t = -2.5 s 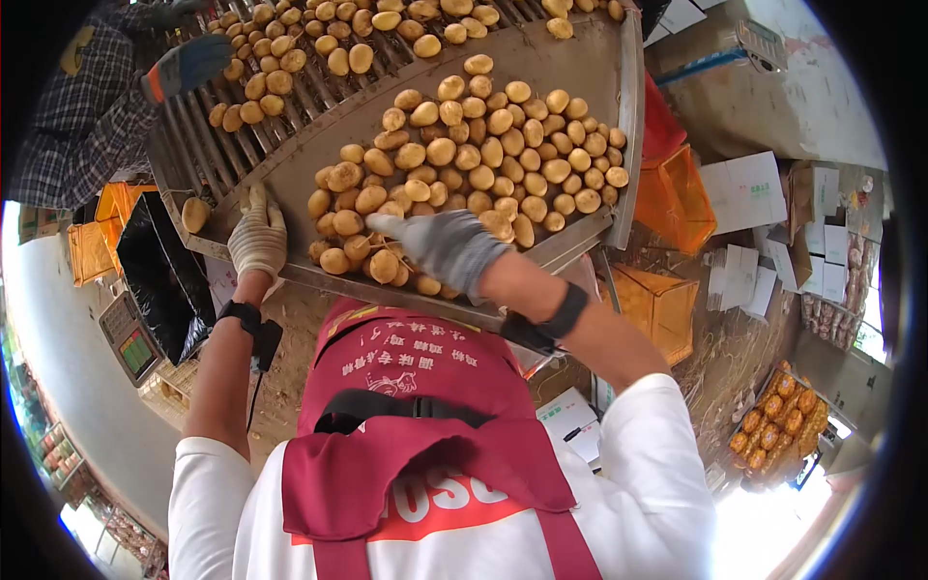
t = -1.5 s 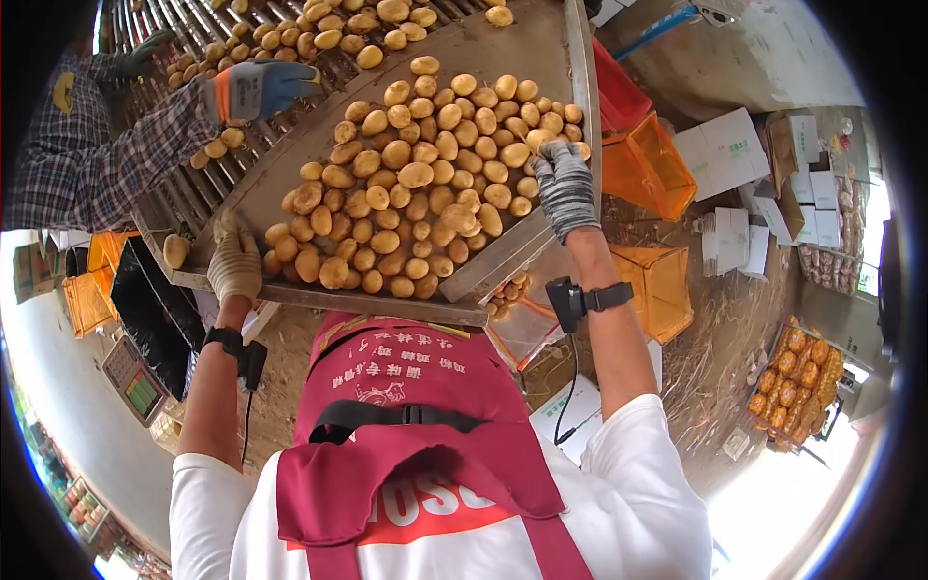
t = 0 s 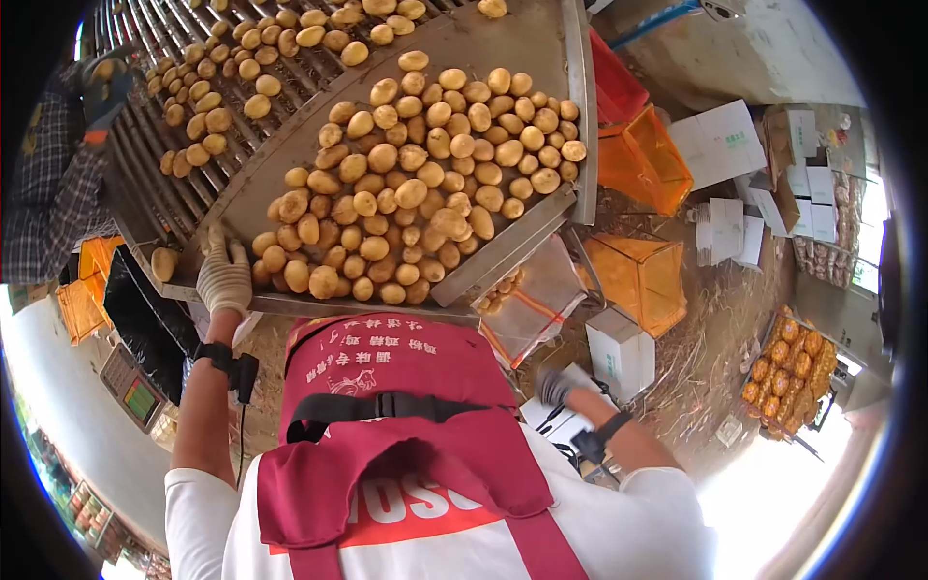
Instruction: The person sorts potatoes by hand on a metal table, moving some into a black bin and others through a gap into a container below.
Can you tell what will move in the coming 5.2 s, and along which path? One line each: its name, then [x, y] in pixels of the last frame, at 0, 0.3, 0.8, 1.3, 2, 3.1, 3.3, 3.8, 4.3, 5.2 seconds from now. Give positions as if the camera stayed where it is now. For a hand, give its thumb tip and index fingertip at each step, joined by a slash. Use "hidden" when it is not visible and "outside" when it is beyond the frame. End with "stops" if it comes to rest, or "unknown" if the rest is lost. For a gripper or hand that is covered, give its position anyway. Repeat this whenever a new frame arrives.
handful of potatoes: hidden hidden hidden hidden hidden [193, 319] [189, 313] [169, 298] [132, 351] hidden
left hand: [234, 241]/[214, 222] [235, 240]/[214, 216] [232, 243]/[210, 222] [230, 242]/[207, 219] [237, 248]/[216, 226] [179, 282]/[205, 261] [176, 278]/[204, 258] [157, 261]/[177, 249] [119, 333]/[124, 317] [157, 293]/[176, 254]
right hand: [525, 387]/[532, 384] [511, 299]/[517, 284] [354, 282]/[335, 257] [278, 202]/[265, 187] [308, 240]/[296, 209] [249, 256]/[257, 215] [268, 268]/[268, 223] [175, 322]/[163, 273] [131, 354]/[122, 327] [264, 265]/[248, 244]

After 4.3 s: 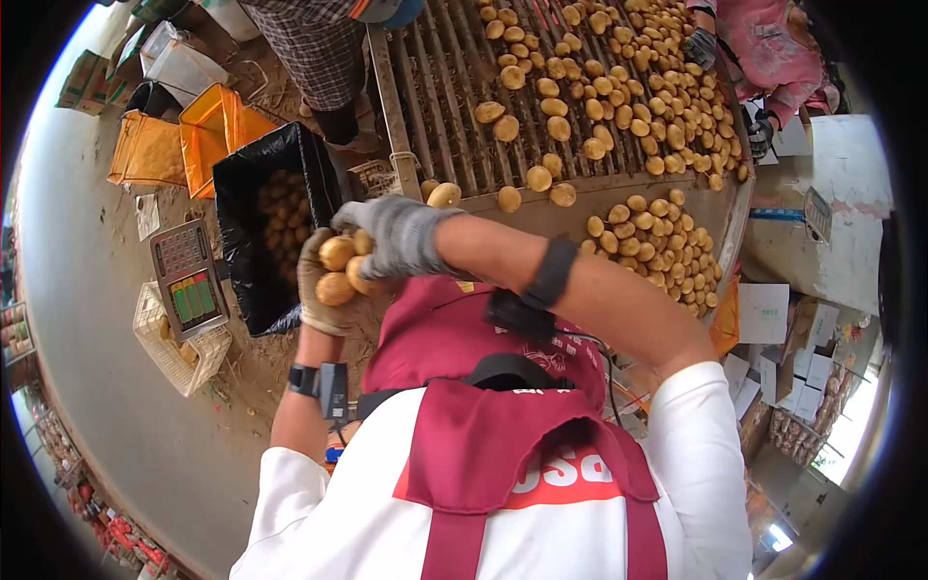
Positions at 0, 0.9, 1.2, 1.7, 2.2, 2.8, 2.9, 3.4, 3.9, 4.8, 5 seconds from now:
handful of potatoes: hidden hidden hidden hidden hidden hidden hidden hidden [694, 274] [609, 279] [628, 254]
pile of yellow potatoes: [655, 249] [655, 249] [655, 249] [633, 266] [650, 271] [640, 269] [636, 268] stops
left hand: [324, 231]/[354, 219] [512, 249]/[515, 219] [514, 264]/[528, 213] [537, 259]/[544, 223] [528, 240]/[522, 203] [524, 235]/[522, 197] stops
right hand: [362, 273]/[343, 228] [553, 278]/[545, 251] [627, 315]/[644, 290] [634, 276]/[649, 248] [601, 318]/[612, 278] [692, 273]/[711, 254] [659, 274]/[662, 249] [651, 257]/[643, 238] [705, 281]/[690, 256] [617, 287]/[617, 261] [621, 244]/[620, 226]

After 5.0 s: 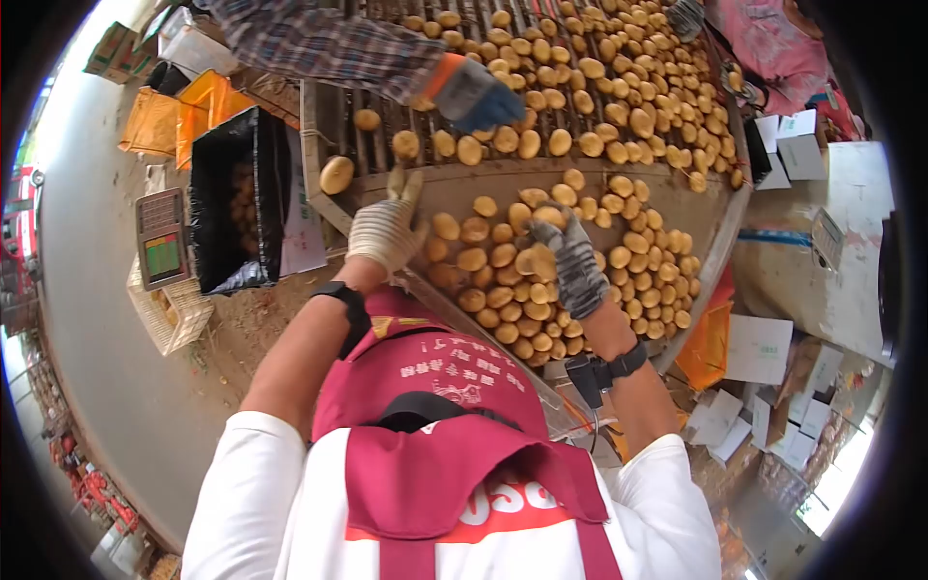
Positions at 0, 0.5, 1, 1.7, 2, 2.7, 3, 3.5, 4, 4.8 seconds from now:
handful of potatoes: [542, 241] [255, 208] hidden hidden hidden hidden hidden hidden hidden hidden
handful of potatoes: hidden hidden hidden hidden hidden hidden hidden [677, 330] [671, 324] [541, 323]
left hand: [420, 216]/[414, 175] [413, 227]/[409, 188] [422, 213]/[425, 172] [417, 211]/[420, 173] [421, 211]/[424, 171] [419, 210]/[427, 170] [418, 211]/[422, 171] [420, 211]/[429, 171] [417, 210]/[423, 173] [494, 272]/[521, 277]
right hand: [530, 227]/[537, 208] [414, 165]/[445, 108] [659, 255]/[682, 248] [675, 313]/[698, 304] [608, 285]/[637, 265] [674, 304]/[691, 290] [663, 265]/[671, 253] [672, 333]/[680, 327] [665, 324]/[675, 315] [619, 340]/[586, 295]

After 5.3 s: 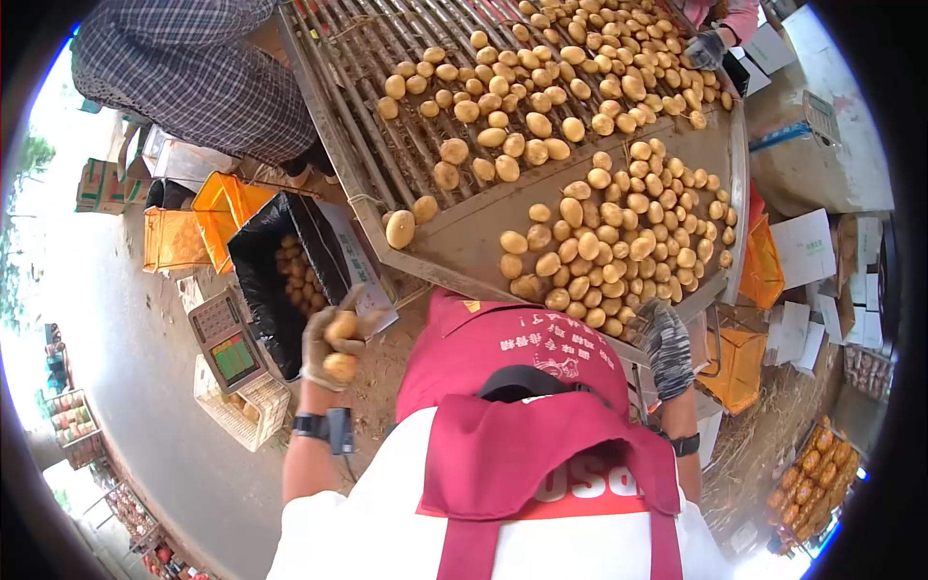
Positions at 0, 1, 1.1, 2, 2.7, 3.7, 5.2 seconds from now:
flat metal bar: [696, 302] [683, 311] [680, 310] [685, 280] [665, 139] [691, 211] [698, 203]
pile of yellow potatoes: [616, 235] [616, 235] [616, 235] [616, 235] [616, 235] [616, 235] [670, 257]
left hand: [330, 305]/[358, 286] [463, 291]/[480, 241] [478, 279]/[509, 240] [480, 241]/[465, 205] [480, 236]/[464, 201] [460, 216]/[437, 211] [645, 310]/[644, 302]
right hand: [658, 310]/[648, 300] [666, 337]/[680, 325] [673, 324]/[690, 310] [742, 265]/[742, 252] [718, 172]/[717, 150] [714, 277]/[729, 256] [683, 400]/[699, 390]

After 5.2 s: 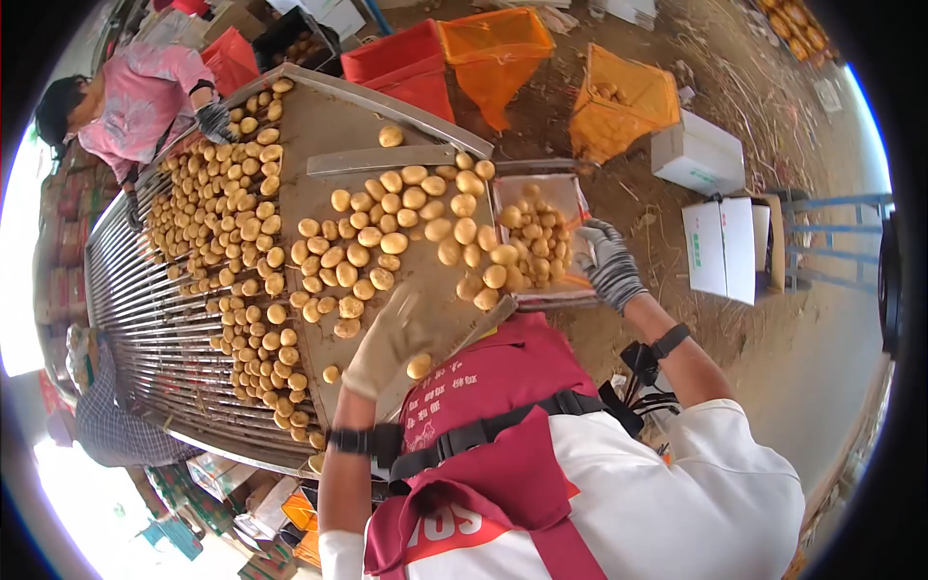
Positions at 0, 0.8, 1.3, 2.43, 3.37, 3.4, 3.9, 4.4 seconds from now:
pair of potatoes: hidden hidden hidden [362, 209] [340, 345] [337, 364] [366, 523] hidden
pile of yellow potatoes: [406, 235] [376, 257] [407, 244] [417, 281] [417, 281] [417, 281] [417, 281] [406, 274]
left hand: [417, 328]/[426, 304] [349, 408]/[326, 409] [347, 407]/[322, 408] [347, 410]/[323, 409] [358, 416]/[339, 401] [363, 421]/[344, 402] [344, 525]/[348, 500] [343, 518]/[345, 509]
right hand: [582, 257]/[580, 228] [295, 276]/[277, 244] [351, 272]/[336, 252] [375, 219]/[364, 205] [328, 357]/[319, 336] [325, 373]/[315, 351] [296, 319]/[280, 294] [428, 343]/[396, 323]

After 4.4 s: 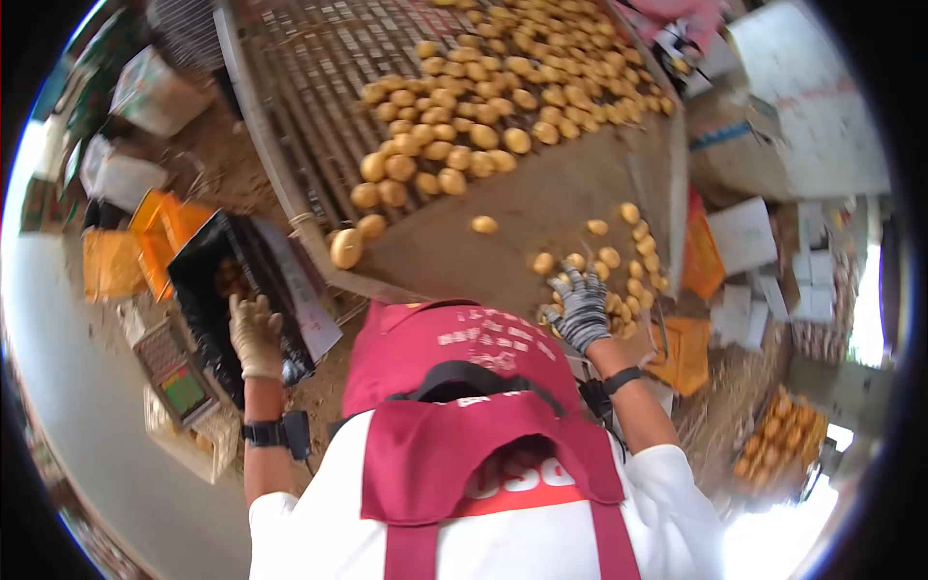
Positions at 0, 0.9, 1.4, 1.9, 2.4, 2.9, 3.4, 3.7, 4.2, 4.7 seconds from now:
flat metal bar: [639, 200] [639, 200] [639, 200] [639, 200] [639, 200] [639, 200] [639, 200] [639, 200] [636, 202] [617, 308]
pile of yellow potatoes: [609, 278] [636, 287] [640, 266] [626, 299] [617, 353] stops
left hand: [239, 303]/[243, 294] [461, 264]/[453, 231] [450, 257]/[436, 224] [458, 259]/[438, 228] [462, 264]/[440, 229] [461, 268]/[437, 233] [444, 261]/[427, 229] stops
right hand: [550, 315]/[556, 279] [584, 350]/[585, 330] [645, 256]/[659, 229] [616, 281]/[631, 252] [614, 288]/[630, 253] [602, 329]/[611, 306] [661, 289]/[677, 271] [640, 330]/[650, 312] [643, 235]/[659, 213] [634, 298]/[631, 289]

